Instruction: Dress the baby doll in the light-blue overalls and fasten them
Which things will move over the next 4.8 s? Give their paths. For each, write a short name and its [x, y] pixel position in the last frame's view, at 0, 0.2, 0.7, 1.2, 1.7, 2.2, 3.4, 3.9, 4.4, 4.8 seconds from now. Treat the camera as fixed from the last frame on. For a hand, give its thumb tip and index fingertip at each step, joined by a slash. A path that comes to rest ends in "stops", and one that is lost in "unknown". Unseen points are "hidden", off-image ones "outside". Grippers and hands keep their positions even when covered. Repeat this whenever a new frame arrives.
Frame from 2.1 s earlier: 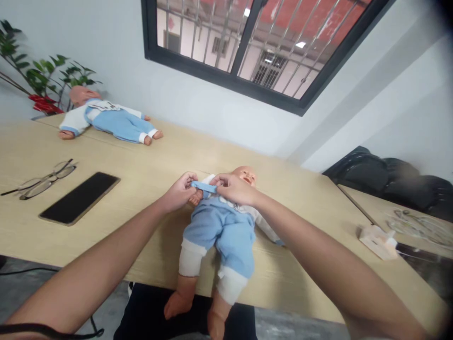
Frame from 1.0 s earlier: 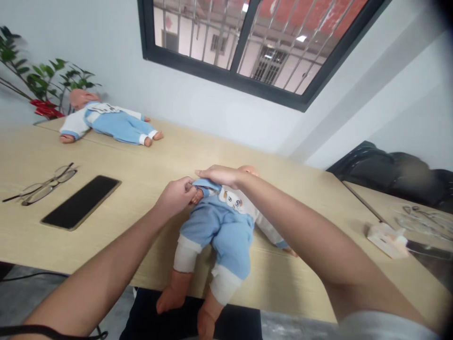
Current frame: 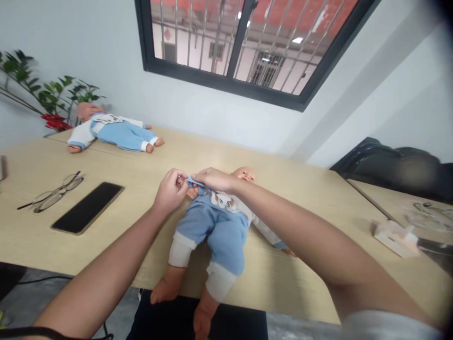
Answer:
baby doll in white top: [220, 211] [219, 208] [221, 205] [223, 207] [232, 207] [233, 216] [230, 218] [234, 220] stops
light-blue overalls: [214, 227] [213, 225] [215, 224] [217, 225] [223, 227] hidden [223, 244] [226, 248] [222, 244] [226, 241]
left hand: [185, 182]/[185, 178] [192, 184]/[187, 178] [198, 195]/[201, 186] [196, 199]/[199, 190] [185, 199]/[190, 192] [190, 204]/[195, 196] [205, 209]/[200, 206] [204, 209]/[201, 206] [202, 206]/[194, 207] [201, 210]/[194, 208]
right hand: [193, 178]/[199, 186] [193, 176]/[196, 180] [203, 173]/[210, 174] [205, 176]/[210, 178] [230, 174]/[232, 176] unknown

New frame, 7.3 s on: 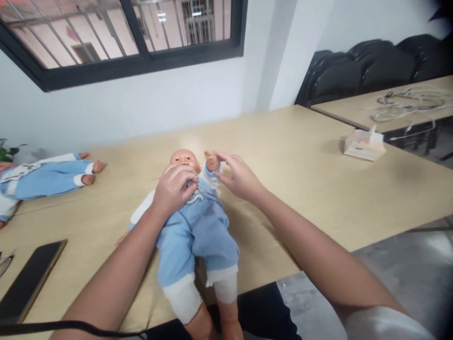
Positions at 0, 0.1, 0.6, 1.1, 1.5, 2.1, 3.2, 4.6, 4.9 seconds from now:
left hand: [195, 181]/[196, 182] [192, 178]/[193, 180] [193, 178]/[190, 179] [209, 200]/[210, 186] [208, 196]/[209, 189] [216, 221]/[222, 218] [208, 188]/[209, 182] [160, 295]/[160, 293] [162, 284]/[164, 283]
right hand: [215, 176]/[212, 150] [208, 184]/[196, 170] [206, 178]/[205, 185] [214, 175]/[212, 180] [221, 173]/[219, 180] [215, 170]/[219, 175] [219, 179]/[222, 188] [202, 280]/[205, 267] outside

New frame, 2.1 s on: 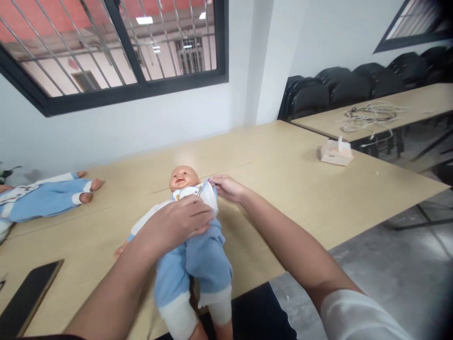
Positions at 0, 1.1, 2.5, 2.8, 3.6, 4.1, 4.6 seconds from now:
light-blue overalls: [191, 246] [190, 237] [185, 235] [188, 238] [189, 238] [189, 239] [192, 236]
left hand: [210, 224]/[215, 221] [202, 196]/[203, 190] [160, 302]/[160, 301] [162, 291]/[164, 290] [172, 314]/[170, 329] outside outside
right hand: [208, 180]/[212, 185] [212, 188]/[215, 196] [199, 279]/[202, 268] outside outside [217, 315]/[211, 297] [227, 304]/[220, 304]

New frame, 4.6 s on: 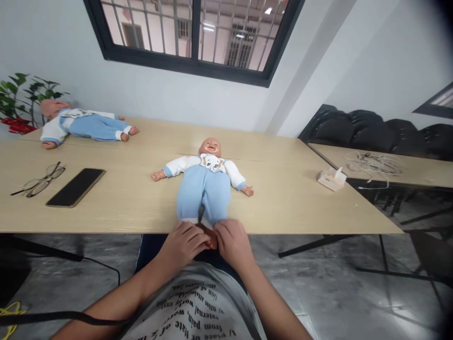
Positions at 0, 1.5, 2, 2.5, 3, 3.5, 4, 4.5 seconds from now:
baby doll in white top: [207, 174] [208, 172] [208, 172] [208, 174] [222, 171] [240, 154] [273, 146] [284, 145]
light-blue overalls: [205, 188] [205, 189] [205, 189] [205, 191] [215, 183] [233, 157] [267, 146] [276, 144]

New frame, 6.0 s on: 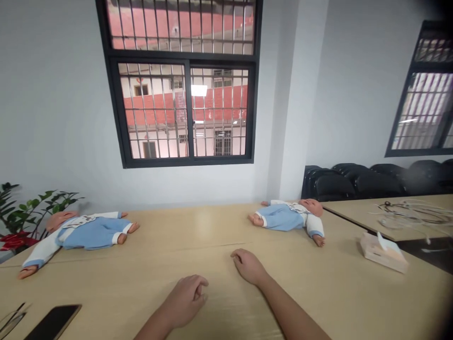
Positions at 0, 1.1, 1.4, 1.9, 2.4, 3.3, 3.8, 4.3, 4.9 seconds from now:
baby doll in white top: [290, 215] [290, 215] [290, 215] [290, 215] [290, 215] [288, 215] [278, 216] [251, 229] [227, 264]
light-blue overalls: [282, 217] [282, 217] [282, 217] [282, 217] [282, 217] [280, 217] [270, 218] [247, 236] [228, 286]
left hand: [203, 295]/[207, 287] [204, 292]/[207, 288] [204, 291]/[207, 287] [204, 291]/[207, 289] [204, 292]/[206, 288] [202, 293]/[206, 289] [201, 292]/[206, 287] [190, 269]/[192, 259] [200, 278]/[205, 270]
right hand: [236, 256]/[231, 257] [237, 258]/[230, 256] [237, 259]/[230, 256] [236, 259]/[230, 257] [246, 247]/[242, 238] [261, 218]/[263, 218] [261, 223]/[258, 226] [257, 252]/[257, 264] [254, 311]/outside

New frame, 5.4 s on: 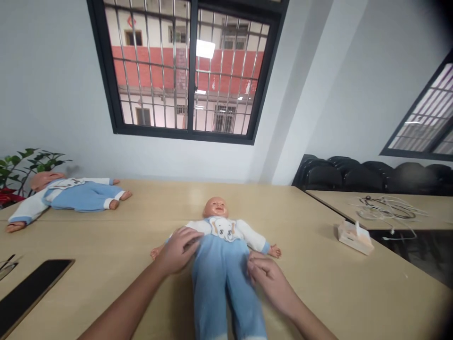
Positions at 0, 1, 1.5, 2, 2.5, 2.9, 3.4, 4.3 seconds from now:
baby doll in white top: [222, 244] [228, 240] [225, 245] [232, 241] [220, 242] [222, 241] [220, 242] [204, 253]
light-blue overalls: [223, 269] [226, 254] [222, 257] [229, 257] [219, 258] [224, 259] [220, 260] [202, 268]
left hand: [200, 241]/[205, 234] [210, 229]/[199, 226] [203, 235]/[195, 233] [199, 273]/[201, 246] [189, 257]/[195, 249] [185, 261]/[194, 255] [181, 261]/[191, 254] [206, 224]/[206, 231]
right hand: [246, 259]/[253, 283] [214, 222]/[209, 221] [211, 225]/[206, 222] [213, 213]/[213, 213] [213, 217]/[210, 217] [228, 208]/[228, 209] [224, 219]/[225, 223] [209, 233]/[214, 235]

